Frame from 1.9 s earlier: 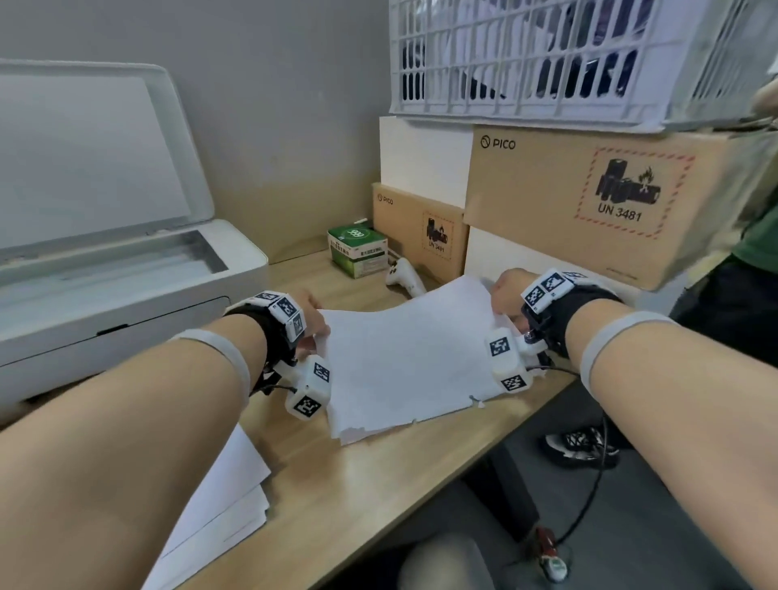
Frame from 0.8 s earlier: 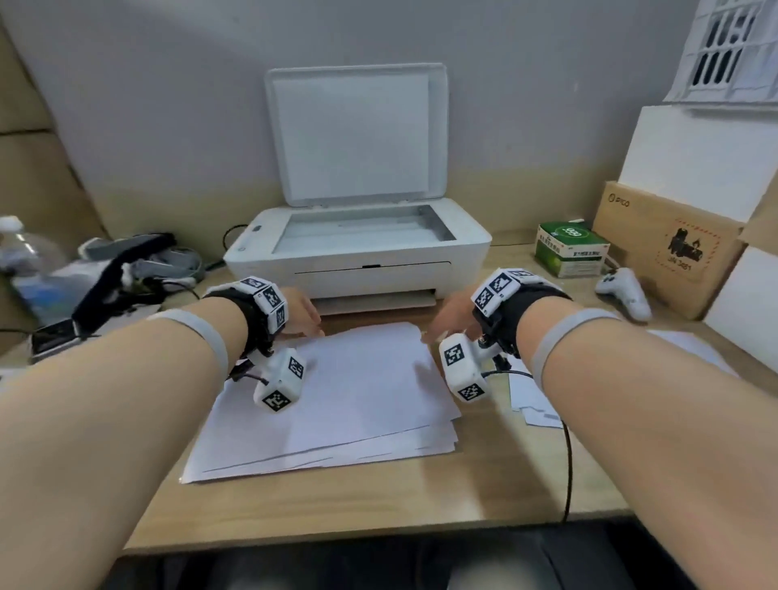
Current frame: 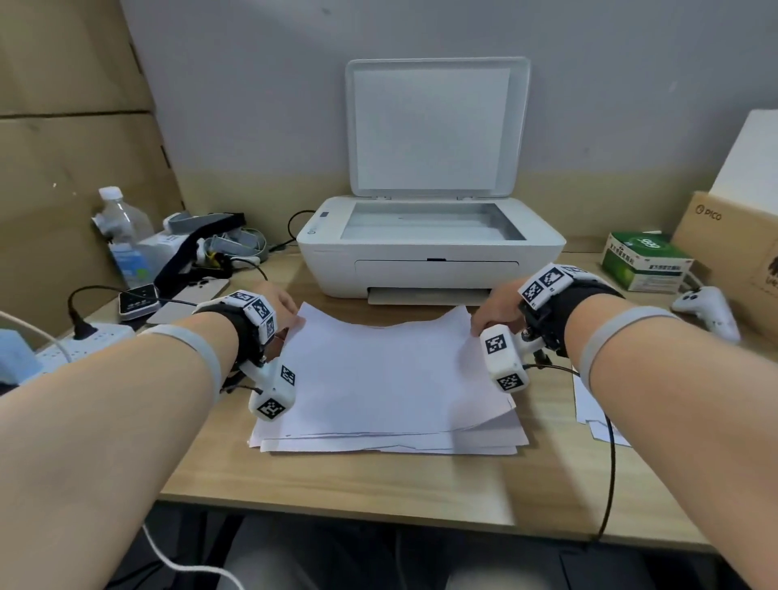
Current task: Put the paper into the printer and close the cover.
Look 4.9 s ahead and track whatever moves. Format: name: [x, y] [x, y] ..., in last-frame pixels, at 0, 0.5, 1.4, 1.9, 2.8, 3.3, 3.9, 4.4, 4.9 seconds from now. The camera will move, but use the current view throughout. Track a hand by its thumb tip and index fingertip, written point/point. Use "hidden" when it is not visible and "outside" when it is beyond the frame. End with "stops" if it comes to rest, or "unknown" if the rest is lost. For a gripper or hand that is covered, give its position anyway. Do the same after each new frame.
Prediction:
white printed paper sheet: [383, 375] [374, 373] [389, 247] [427, 184] [428, 154] [425, 212] [428, 218] stops
left hand: [304, 324]/[296, 325] [287, 320]/[283, 324] [308, 252]/[278, 262] [322, 193]/[348, 183] [345, 125]/[346, 133] [359, 209]/[352, 198] [367, 218]/[366, 213] [367, 182]/[361, 187] [370, 123]/[353, 122]

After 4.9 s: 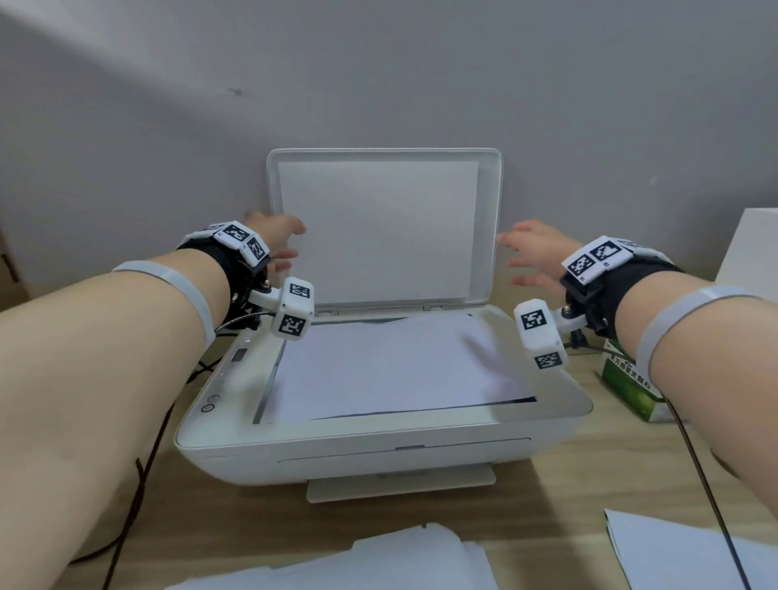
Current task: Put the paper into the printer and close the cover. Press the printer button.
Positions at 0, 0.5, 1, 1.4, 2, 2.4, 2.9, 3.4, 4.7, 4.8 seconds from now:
white printer scanner lid: [384, 229] [401, 278] [392, 371] [383, 363] stops
left hand: [303, 228]/[281, 223] [276, 276]/[272, 265] [206, 380]/[255, 360] [193, 382]/[228, 356] [209, 368]/[233, 361] [204, 377]/[231, 370] [196, 377]/[226, 380] [191, 379]/[228, 377] [208, 378]/[220, 367] [208, 378]/[219, 368]
right hand: [499, 237]/[512, 229] [536, 212]/[531, 238] [554, 358]/[540, 354] [468, 363]/[463, 356] [330, 390]/[348, 362] [331, 390]/[350, 355] [332, 389]/[350, 355] [333, 389]/[353, 363] [332, 391]/[350, 357] [332, 390]/[351, 356]

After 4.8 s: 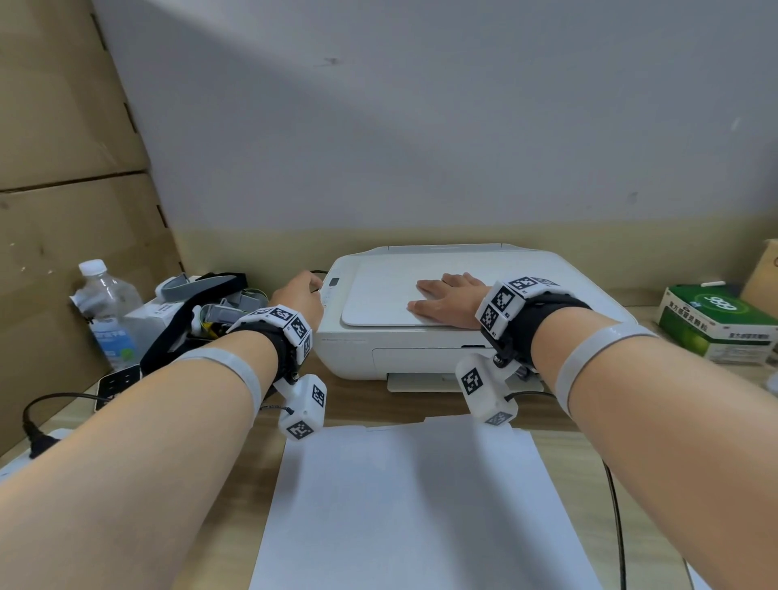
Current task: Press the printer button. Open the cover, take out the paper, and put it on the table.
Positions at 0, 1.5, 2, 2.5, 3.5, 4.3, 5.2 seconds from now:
white printer scanner lid: [452, 286] [457, 285] [474, 253] [465, 183] [458, 179] stops
white printed paper sheet: hidden hidden [464, 293] [464, 293] [464, 293] [456, 287] [480, 236]
left hand: [316, 293]/[322, 287] [387, 278]/[363, 288] [369, 224]/[361, 236] [347, 146]/[364, 177] [387, 237]/[371, 240] [400, 266]/[380, 267] [470, 235]/[423, 250]
right hand: [411, 303]/[424, 283] [548, 300]/[571, 298] [600, 205]/[591, 225] [617, 134]/[584, 154] [534, 229]/[541, 241] [531, 260]/[540, 267] [522, 251]/[539, 267]

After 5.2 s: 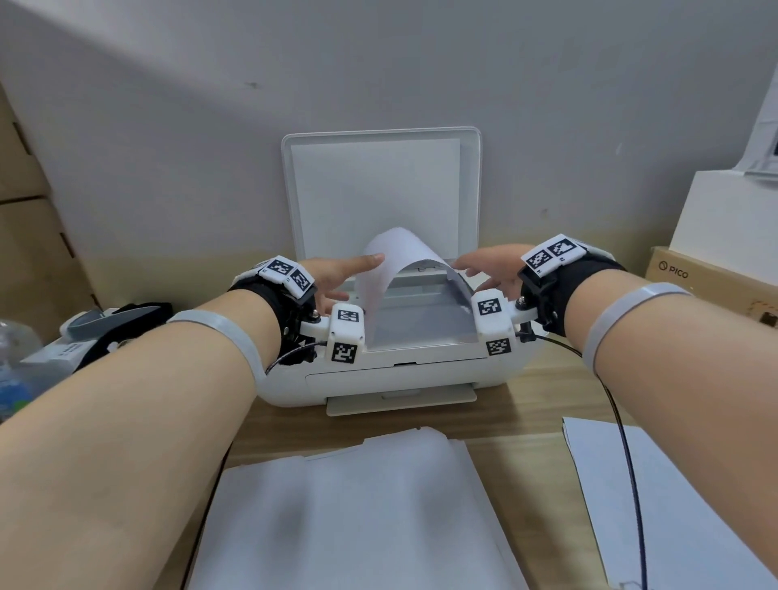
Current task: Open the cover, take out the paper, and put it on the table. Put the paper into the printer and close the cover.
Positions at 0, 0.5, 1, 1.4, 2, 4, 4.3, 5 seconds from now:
white printed paper sheet: [407, 255] [455, 258] [525, 253] [624, 270] outside [660, 496] stops
white hole-punched paper sheet: [350, 513] [350, 513] [350, 513] [350, 513] [350, 513] [350, 513] [350, 513] [356, 492]
left hand: [392, 258]/[354, 272] [437, 312]/[424, 263] [490, 215]/[503, 216] [614, 182]/[629, 174] outside [541, 441]/[525, 438] [400, 450]/[385, 452] [226, 525]/[204, 533]
right hand: [446, 269]/[463, 282] [477, 240]/[477, 273] [561, 217]/[566, 253] [755, 297]/[723, 340] outside [666, 440]/[660, 444] [496, 483]/[501, 482] [460, 480]/[470, 469]

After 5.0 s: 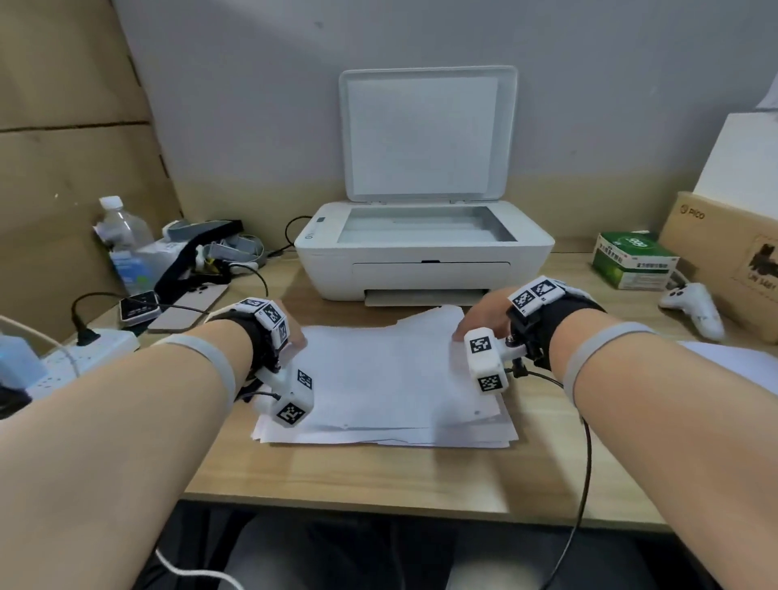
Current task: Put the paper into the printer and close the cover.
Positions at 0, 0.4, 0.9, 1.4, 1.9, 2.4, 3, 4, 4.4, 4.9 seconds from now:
white printer scanner lid: [427, 135] [427, 135] [427, 135] [427, 135] [427, 135] [427, 135] [427, 135] [427, 135] [421, 123] [435, 170]
white hole-punched paper sheet: [383, 373] [391, 348] [428, 192] [445, 180] [428, 181] [423, 173] [423, 218] [421, 225] stops
left hand: [294, 351]/[280, 350] [311, 325]/[278, 340] [343, 201]/[328, 211] [365, 195]/[380, 188] [361, 186]/[361, 189] [361, 182]/[346, 185] [350, 219]/[354, 217] [363, 161]/[344, 150] [364, 125]/[347, 142] [375, 177]/[346, 187]
right hand: [465, 344]/[474, 342] [465, 314]/[467, 307] [537, 184]/[531, 180] [529, 197]/[522, 197] [507, 188]/[508, 187] [504, 190]/[506, 190] [494, 224]/[490, 222] [499, 159]/[501, 162] [506, 127]/[521, 136] [514, 167]/[521, 172]

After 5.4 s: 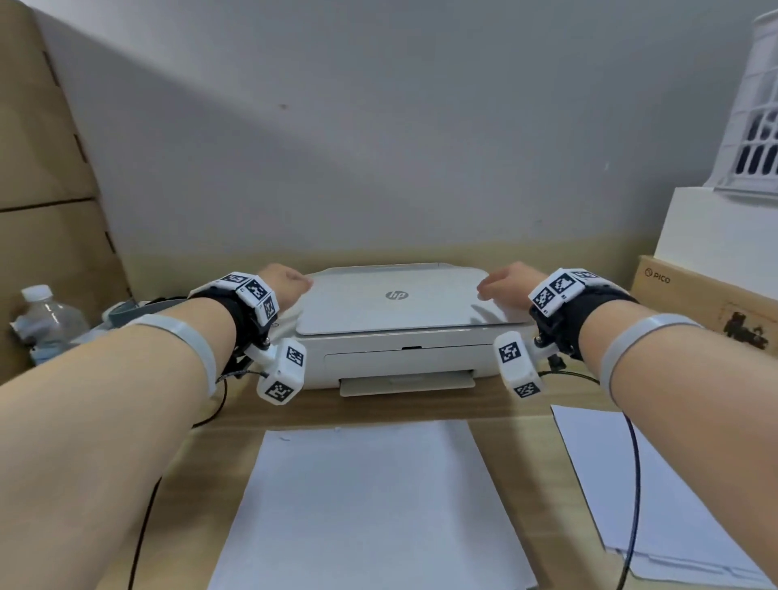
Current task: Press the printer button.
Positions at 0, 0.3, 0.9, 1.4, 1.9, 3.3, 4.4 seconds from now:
left hand: [311, 279]/[309, 283] [268, 314]/[290, 297] [267, 311]/[285, 303] [265, 317]/[288, 303] [266, 314]/[286, 309] [265, 313]/[278, 302] [266, 322]/[270, 328]
right hand: [480, 294]/[480, 294] [396, 306]/[396, 300] [371, 316]/[372, 312] [369, 318]/[369, 310] [361, 314]/[366, 301] [371, 317]/[368, 314] [369, 312]/[372, 306]

